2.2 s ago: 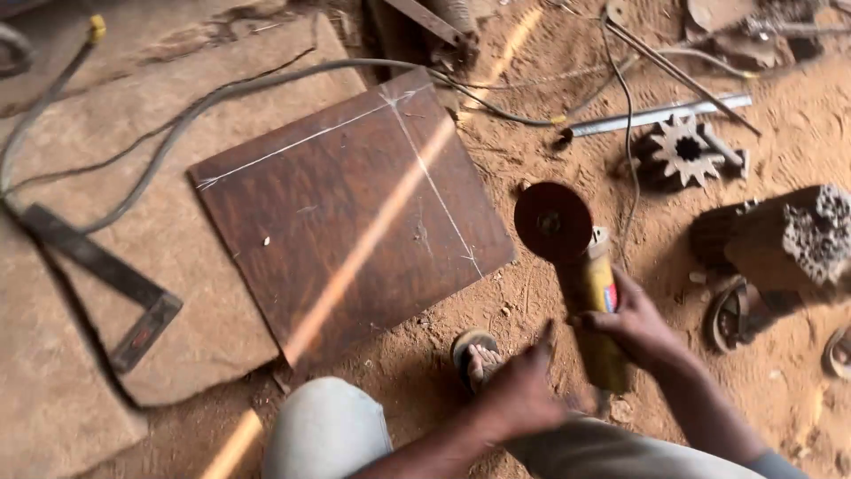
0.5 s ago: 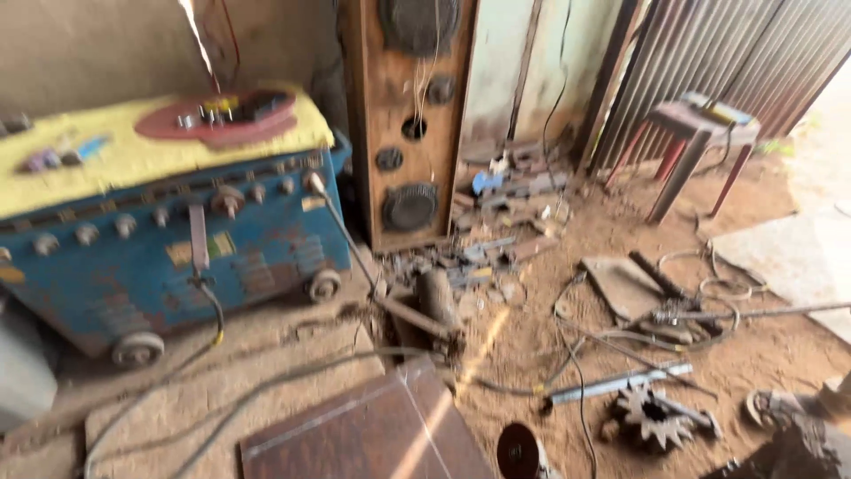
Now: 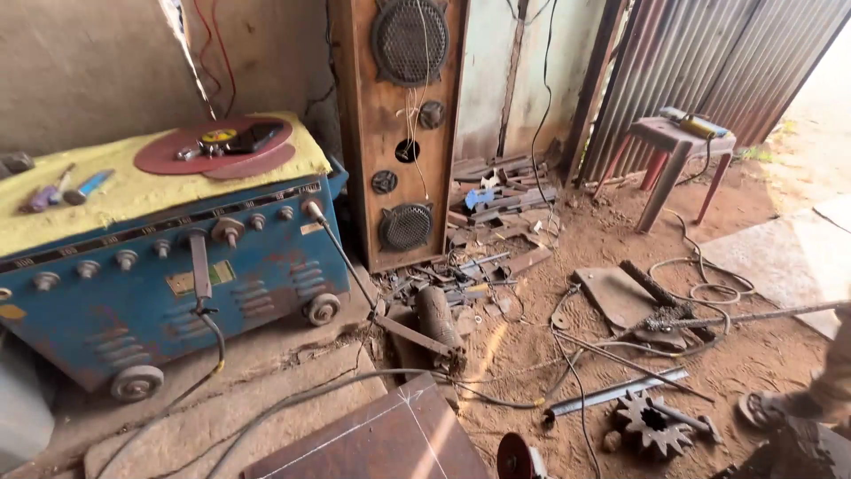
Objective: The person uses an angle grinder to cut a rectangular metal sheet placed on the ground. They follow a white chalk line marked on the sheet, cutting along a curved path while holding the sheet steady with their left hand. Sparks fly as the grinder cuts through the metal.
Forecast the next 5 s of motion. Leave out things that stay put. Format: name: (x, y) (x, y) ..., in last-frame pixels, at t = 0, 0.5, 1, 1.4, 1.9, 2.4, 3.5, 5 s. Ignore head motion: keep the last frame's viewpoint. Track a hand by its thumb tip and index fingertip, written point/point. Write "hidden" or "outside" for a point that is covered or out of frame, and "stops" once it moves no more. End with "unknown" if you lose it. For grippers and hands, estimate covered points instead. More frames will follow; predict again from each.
yellow angle grinder: hidden (525, 476) (514, 460) (513, 460) (511, 454) (522, 459) outside outside

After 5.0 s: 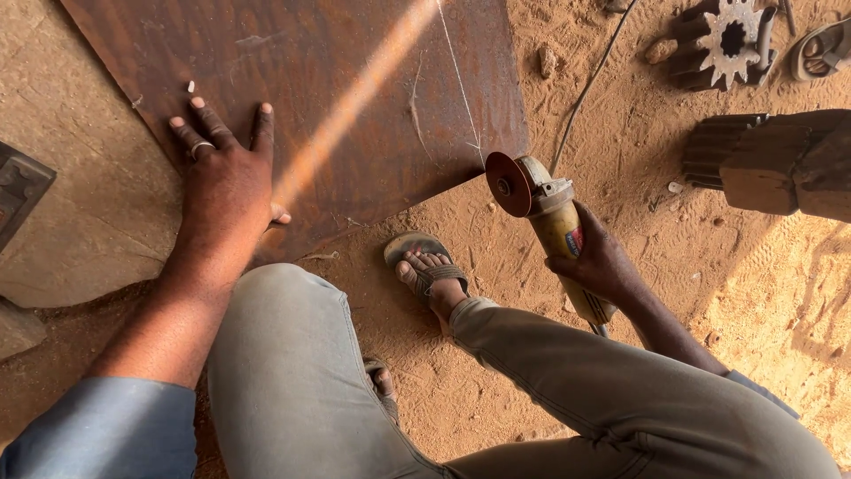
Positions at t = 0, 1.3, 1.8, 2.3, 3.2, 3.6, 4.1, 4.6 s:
yellow angle grinder: (556, 229) (556, 212) (555, 205) (552, 197) (549, 182) (547, 173) (545, 166) (543, 158)
right hand: (547, 263)/(571, 203) (545, 246)/(571, 182) (543, 239)/(571, 176) (542, 233)/(571, 168) (541, 221)/(566, 156) (538, 210)/(568, 143) (539, 203)/(567, 136) (536, 196)/(564, 130)

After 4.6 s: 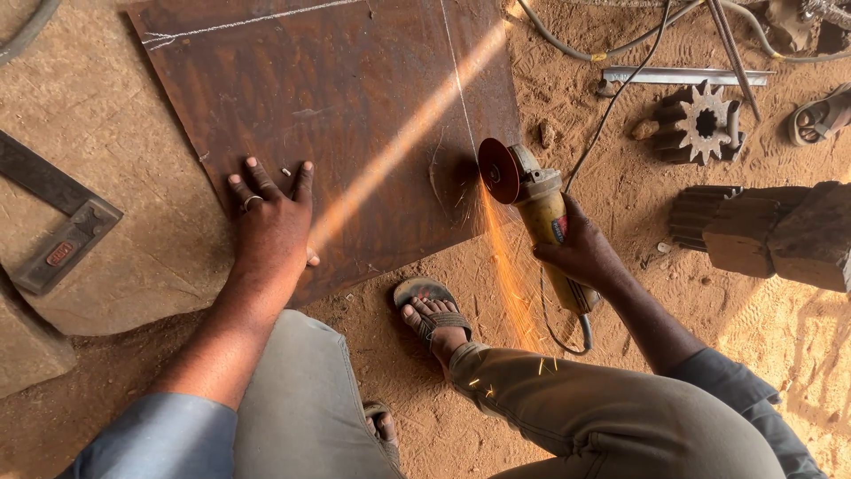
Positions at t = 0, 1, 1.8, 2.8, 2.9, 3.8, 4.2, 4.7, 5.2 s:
yellow angle grinder: (544, 217) (542, 200) (538, 188) (533, 168) (531, 166) (530, 154) (528, 149) (526, 143) (524, 132)
right hand: (538, 251)/(562, 193) (535, 236)/(557, 175) (531, 224)/(554, 165) (525, 203)/(549, 144) (525, 200)/(548, 145) (523, 190)/(545, 135) (523, 184)/(544, 129) (519, 178)/(541, 126) (518, 168)/(540, 115)

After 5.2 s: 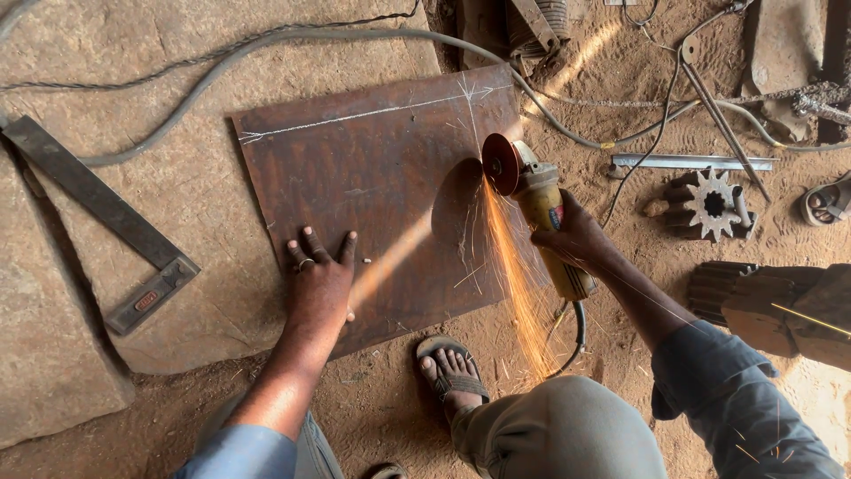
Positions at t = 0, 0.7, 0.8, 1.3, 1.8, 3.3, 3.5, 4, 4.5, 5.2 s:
yellow angle grinder: (541, 209) (538, 200) (538, 199) (538, 192) (536, 180) (531, 151) (530, 147) (528, 137) (525, 125) (521, 114)
right hand: (536, 240)/(555, 195) (536, 234)/(555, 184) (536, 233)/(554, 181) (530, 225)/(547, 182) (526, 211)/(543, 167) (517, 185)/(536, 141) (517, 180)/(536, 131) (513, 169)/(532, 131) (510, 157)/(532, 130) (508, 148)/(534, 110)

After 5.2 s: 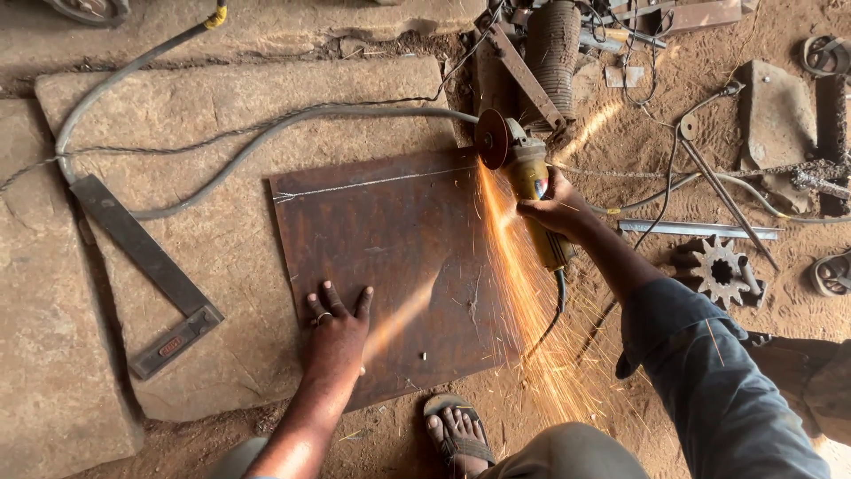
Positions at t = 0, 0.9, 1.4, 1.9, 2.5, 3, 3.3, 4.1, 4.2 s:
yellow angle grinder: (531, 181) (540, 212) (556, 277) (576, 367) (600, 413) (584, 412) (581, 409) (574, 407) (572, 403)
right hand: (518, 212)/(543, 177) (526, 242)/(545, 197) (546, 307)/(569, 260) (569, 399)/(582, 352) (593, 447)/(611, 383) (578, 446)/(599, 385) (576, 444)/(598, 384) (569, 439)/(587, 383) (564, 439)/(586, 381)

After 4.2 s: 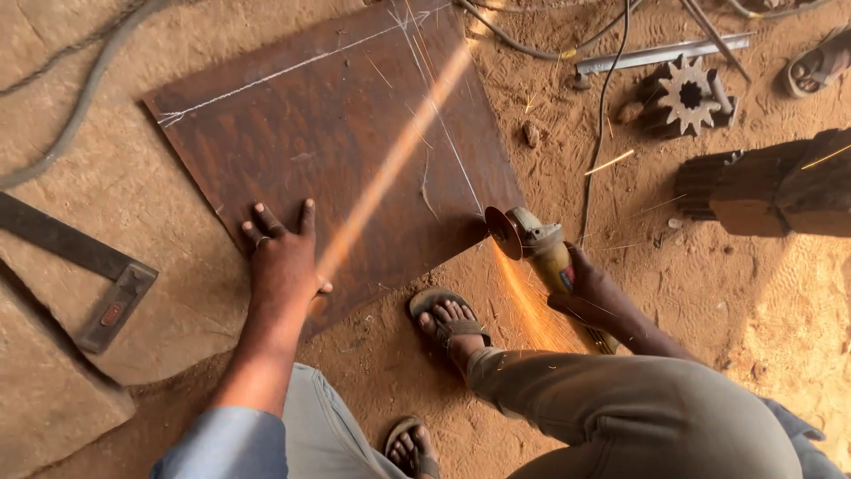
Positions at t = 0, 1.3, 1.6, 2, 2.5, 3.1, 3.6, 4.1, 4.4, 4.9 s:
yellow angle grinder: (552, 266) (545, 258) (542, 266) (542, 257) (541, 251) (539, 245) (537, 238) (536, 235) (533, 227) (531, 220)
right hand: (548, 300)/(562, 242) (539, 292)/(554, 239) (539, 301)/(557, 242) (539, 291)/(555, 235) (539, 280)/(553, 228) (536, 278)/(550, 223) (533, 269)/(547, 214) (530, 265)/(543, 212) (530, 257)/(544, 203) (528, 252)/(543, 195)

